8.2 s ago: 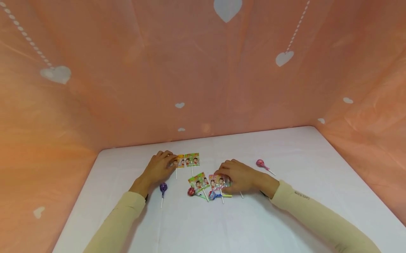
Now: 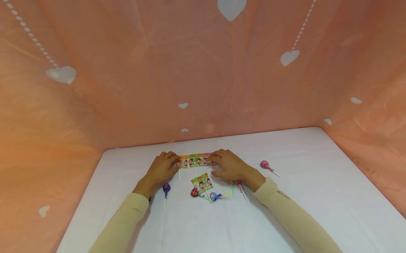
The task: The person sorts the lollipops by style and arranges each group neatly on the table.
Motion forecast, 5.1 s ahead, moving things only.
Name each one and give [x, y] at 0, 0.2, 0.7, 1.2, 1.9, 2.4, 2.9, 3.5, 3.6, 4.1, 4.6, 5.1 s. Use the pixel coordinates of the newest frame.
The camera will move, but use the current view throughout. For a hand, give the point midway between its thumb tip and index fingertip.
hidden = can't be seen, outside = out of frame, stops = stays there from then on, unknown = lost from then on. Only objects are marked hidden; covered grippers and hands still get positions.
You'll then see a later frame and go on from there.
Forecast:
green flat packet lollipop: [202, 183] [202, 183] [202, 184] [202, 184] [202, 184] [204, 183] [207, 181] [206, 181] [207, 181] [207, 177] [208, 172] [211, 168]
right hand: [207, 167] [203, 175] [200, 185] [201, 185] [202, 184] [205, 180] [209, 180] [204, 182] [205, 182] [205, 178] [205, 173] [208, 169]

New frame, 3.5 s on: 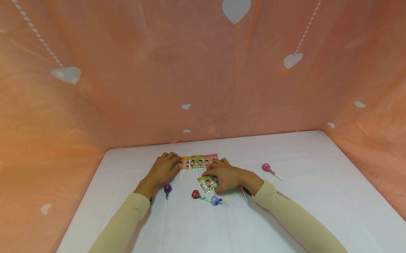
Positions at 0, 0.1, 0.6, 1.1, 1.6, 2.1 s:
green flat packet lollipop: [208, 183] [208, 182] [208, 179] [210, 174] [213, 169] [220, 160]
right hand: [206, 183] [206, 183] [206, 180] [207, 174] [210, 170] [216, 162]

